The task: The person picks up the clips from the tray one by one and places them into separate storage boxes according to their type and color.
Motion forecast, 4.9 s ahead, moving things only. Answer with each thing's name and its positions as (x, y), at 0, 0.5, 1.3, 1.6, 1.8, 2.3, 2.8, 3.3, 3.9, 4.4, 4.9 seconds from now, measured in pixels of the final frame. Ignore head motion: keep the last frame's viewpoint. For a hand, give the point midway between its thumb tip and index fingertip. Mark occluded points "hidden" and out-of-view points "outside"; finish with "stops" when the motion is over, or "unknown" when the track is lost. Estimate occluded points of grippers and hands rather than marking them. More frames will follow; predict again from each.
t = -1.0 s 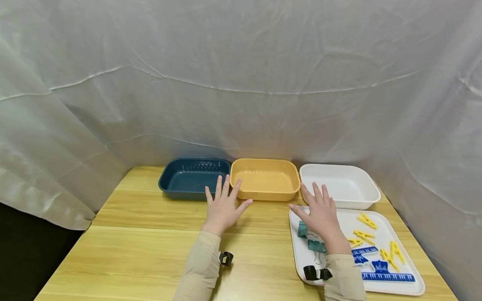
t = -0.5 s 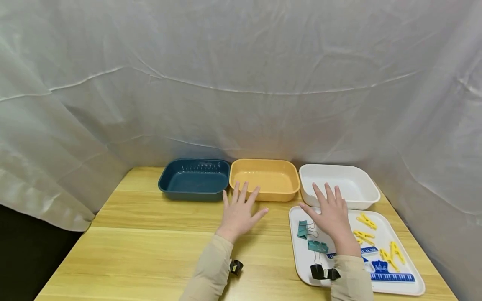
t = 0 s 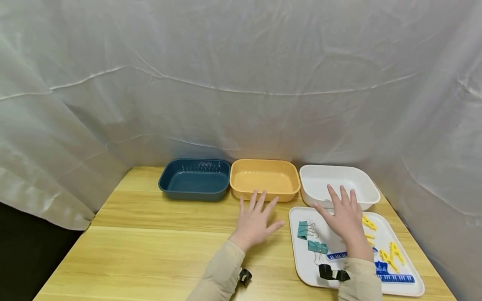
white plastic tray: (355, 251) (355, 251) (355, 251) (355, 251) (355, 251) (355, 251) (355, 251) (355, 251) (355, 250) (345, 249) (336, 249)
teal binder clip: (304, 229) (304, 229) (304, 229) (304, 229) (304, 229) (304, 229) (304, 229) (303, 229) (302, 230) (293, 229) (285, 228)
right hand: (323, 194) (337, 198) (359, 212) (370, 214) (380, 213) (392, 220) (396, 236) unknown

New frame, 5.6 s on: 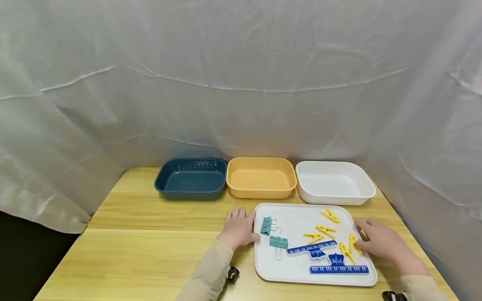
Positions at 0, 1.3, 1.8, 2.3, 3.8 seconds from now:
white plastic tray: (313, 243) (286, 241) (275, 241) (267, 241) (256, 242)
teal binder clip: (267, 226) (243, 224) (234, 224) (227, 225) (218, 226)
left hand: (258, 228) (234, 225) (224, 227) (218, 226) (204, 224)
right hand: (357, 239) (330, 234) (322, 232) (315, 232) (308, 232)

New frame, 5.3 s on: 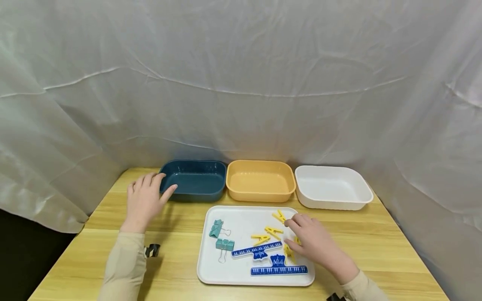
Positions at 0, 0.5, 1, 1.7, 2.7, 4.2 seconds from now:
left hand: (172, 181) (171, 184) (177, 189) (180, 195) (173, 194) (169, 191)
right hand: (286, 232) (269, 234) (252, 230) (234, 217) (220, 219) (223, 225)

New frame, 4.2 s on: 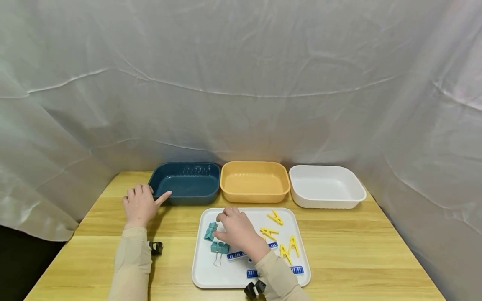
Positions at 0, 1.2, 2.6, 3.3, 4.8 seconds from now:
teal binder clip: (211, 232) (211, 232) (214, 228) (213, 229) (210, 215)
right hand: (218, 228) (216, 227) (218, 226) (215, 230) (213, 216)

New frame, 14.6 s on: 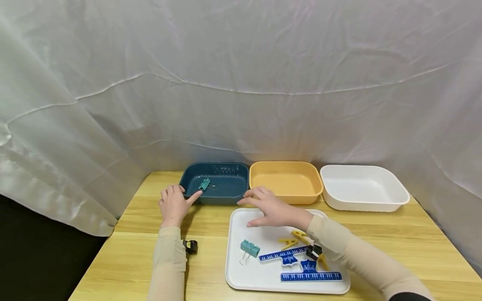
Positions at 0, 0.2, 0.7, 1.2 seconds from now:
right hand: (244, 215) (247, 225) (249, 243) (249, 249)

